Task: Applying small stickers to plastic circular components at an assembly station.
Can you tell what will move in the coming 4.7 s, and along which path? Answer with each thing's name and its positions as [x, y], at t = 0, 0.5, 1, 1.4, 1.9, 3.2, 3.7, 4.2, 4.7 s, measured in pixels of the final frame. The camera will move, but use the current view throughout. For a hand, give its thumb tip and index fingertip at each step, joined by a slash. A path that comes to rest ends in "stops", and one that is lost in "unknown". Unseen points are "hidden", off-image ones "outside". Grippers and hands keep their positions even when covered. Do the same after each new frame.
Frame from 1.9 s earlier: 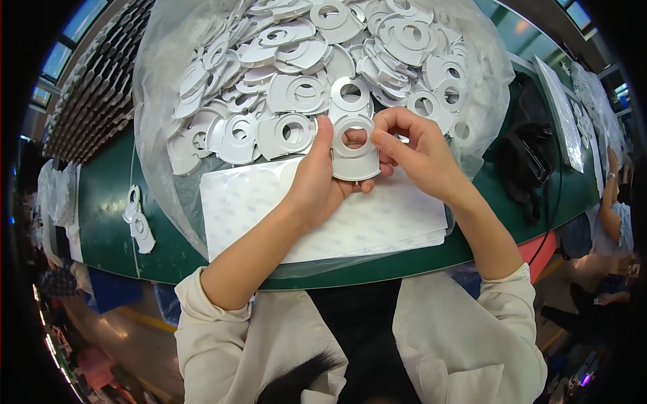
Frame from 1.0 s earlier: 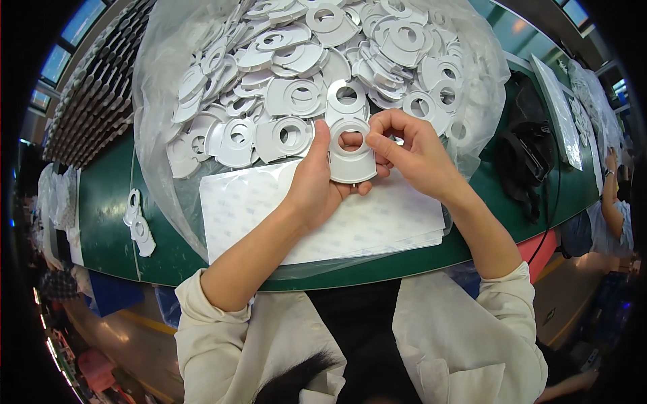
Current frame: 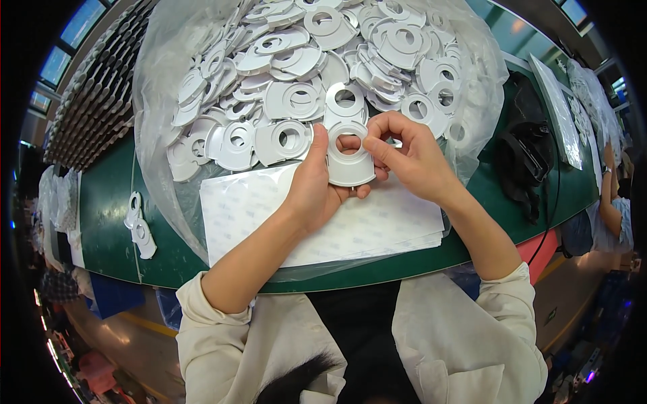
white plastic plate with round hole: [350, 156] [349, 155] [361, 166] [363, 169] [180, 134] [133, 212] stops
white plastic plate with round hole: [282, 141] [282, 141] [282, 141] [282, 141] [282, 141] [282, 141] [274, 134] [359, 156] [357, 158]
left hand: [311, 123]/[362, 144] [313, 123]/[363, 143] [320, 124]/[382, 156] [322, 122]/[379, 161] [198, 141]/[162, 102] [291, 151]/[293, 118] [289, 135]/[285, 99] [335, 121]/[379, 125] [333, 125]/[379, 138]
right hand: [367, 144]/[369, 143] [375, 134]/[378, 122] [374, 138]/[382, 141] [376, 161]/[395, 152] [402, 191]/[399, 176] [404, 202]/[404, 189] [406, 198]/[404, 174] [409, 197]/[414, 188] [415, 122]/[416, 128]

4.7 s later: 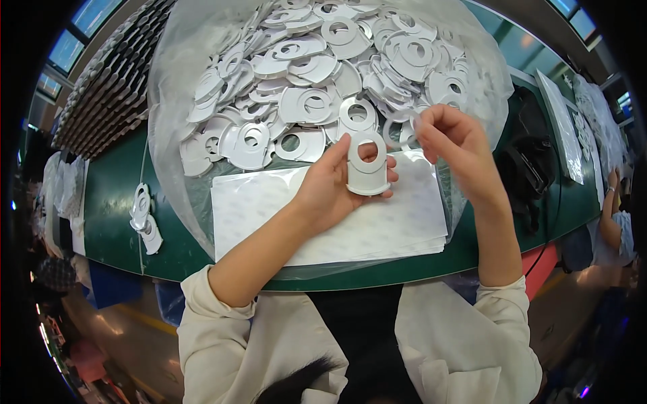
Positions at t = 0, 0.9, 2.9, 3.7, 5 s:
white plastic plate with round hole: [367, 164] [366, 167] [378, 177] hidden [150, 202]
left hand: [345, 132]/[388, 146] [329, 128]/[378, 149] [346, 130]/[390, 152] [159, 157]/[147, 142] [316, 127]/[311, 92]
right hand: [424, 132]/[424, 137] [381, 154]/[384, 156] [381, 158]/[398, 154] [411, 230]/[409, 213] [404, 233]/[409, 218]

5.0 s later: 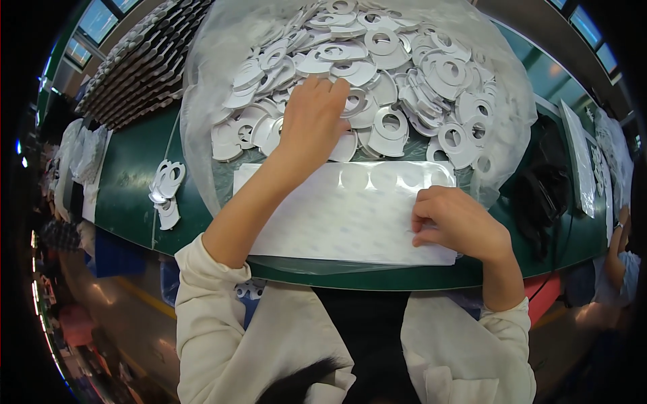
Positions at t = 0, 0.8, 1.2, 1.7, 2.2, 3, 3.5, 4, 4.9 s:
white plastic plate with round hole: [344, 101] [396, 152] [396, 157] [393, 158] [394, 158] [397, 163] [403, 174] [395, 160] [157, 153]
left hand: [350, 130]/[350, 96] [355, 123]/[404, 132] [370, 135]/[411, 148] [369, 136]/[410, 151] [369, 135]/[408, 152] [368, 136]/[412, 152] [375, 136]/[421, 162] [363, 120]/[409, 145] [331, 120]/[308, 95]
right hand: [421, 242]/[427, 228] [489, 150]/[483, 153] [418, 144]/[415, 149] [415, 146]/[411, 151] [414, 147]/[412, 151] [419, 145]/[416, 142] [414, 156]/[433, 160] [429, 151]/[428, 144] [398, 223]/[395, 198]

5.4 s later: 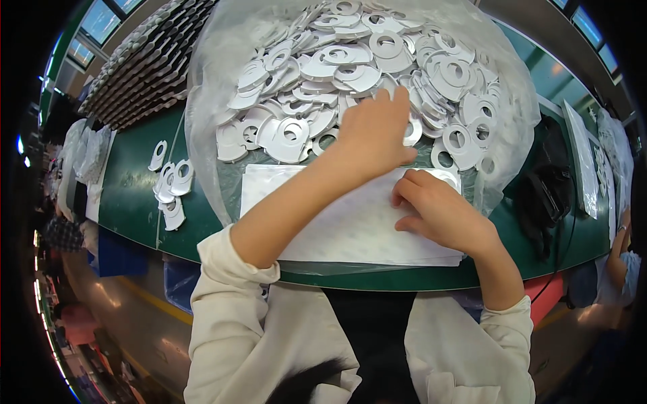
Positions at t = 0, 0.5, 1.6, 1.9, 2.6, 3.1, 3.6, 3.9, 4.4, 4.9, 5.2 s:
white plastic plate with round hole: [404, 129] [387, 153] [390, 164] [390, 165] [388, 165] [388, 168] [398, 178] [401, 184] [400, 187] [398, 189] [401, 194]
left hand: [406, 147]/[397, 103] [360, 127]/[394, 138] [361, 132]/[405, 155] [361, 132]/[405, 156] [390, 154]/[402, 158] [395, 160]/[399, 156] [405, 169]/[407, 154] [379, 137]/[407, 151] [375, 130]/[407, 155] [379, 132]/[410, 159] [382, 133]/[419, 165]
right hand: [405, 226]/[403, 202] [409, 233]/[408, 227] [409, 154]/[428, 148] [409, 156]/[428, 151] [406, 160]/[423, 158] [418, 154]/[420, 146] [417, 158]/[414, 157] [409, 159]/[424, 168] [417, 184]/[428, 173] [418, 164]/[430, 168] [416, 158]/[428, 167]

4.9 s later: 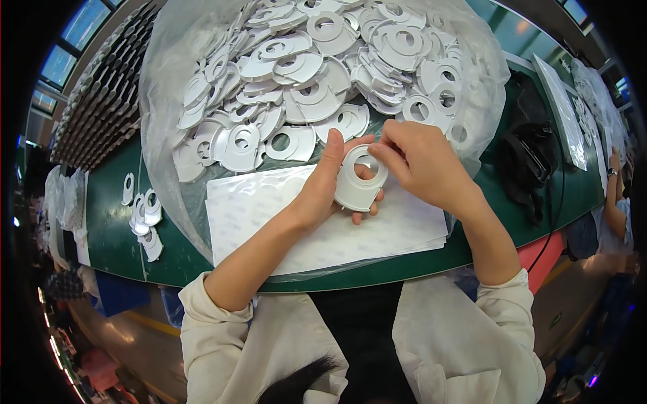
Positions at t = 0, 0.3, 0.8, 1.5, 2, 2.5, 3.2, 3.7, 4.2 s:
white plastic plate with round hole: [361, 179] [364, 183] [245, 178] [136, 178] stops
white plastic plate with round hole: [241, 147] [241, 147] [241, 147] [237, 150] [290, 137] [344, 149] [346, 154] stops
left hand: [326, 123]/[372, 143] [329, 124]/[382, 147] [217, 110]/[222, 83] [238, 153]/[216, 137] [299, 146]/[287, 120] [310, 118]/[362, 129] [312, 120]/[366, 143] stops
right hand: [378, 148]/[393, 149] [374, 142]/[390, 149] [378, 158]/[379, 149] [379, 234]/[379, 220] [377, 236]/[378, 218] [387, 242]/[393, 231] [366, 138]/[368, 142] stops

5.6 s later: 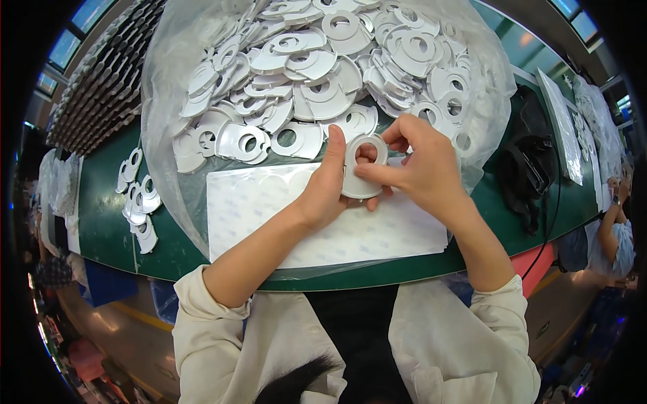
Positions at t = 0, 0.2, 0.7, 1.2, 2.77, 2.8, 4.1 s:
white plastic plate with round hole: [364, 167] [365, 165] [130, 161] [141, 199] stops
white plastic plate with round hole: [296, 139] [296, 139] [296, 139] [298, 140] [331, 141] [330, 141] [349, 153]
left hand: [325, 120]/[386, 159] [333, 119]/[387, 155] [146, 152]/[111, 139] [275, 157]/[277, 152] [295, 113]/[333, 125] [295, 113]/[334, 123] [312, 116]/[368, 143]
right hand: [373, 155]/[397, 144] [386, 156]/[391, 145] [365, 192]/[365, 180] [378, 185]/[385, 164] [384, 181]/[389, 175] [385, 186]/[390, 180] [371, 144]/[371, 146]

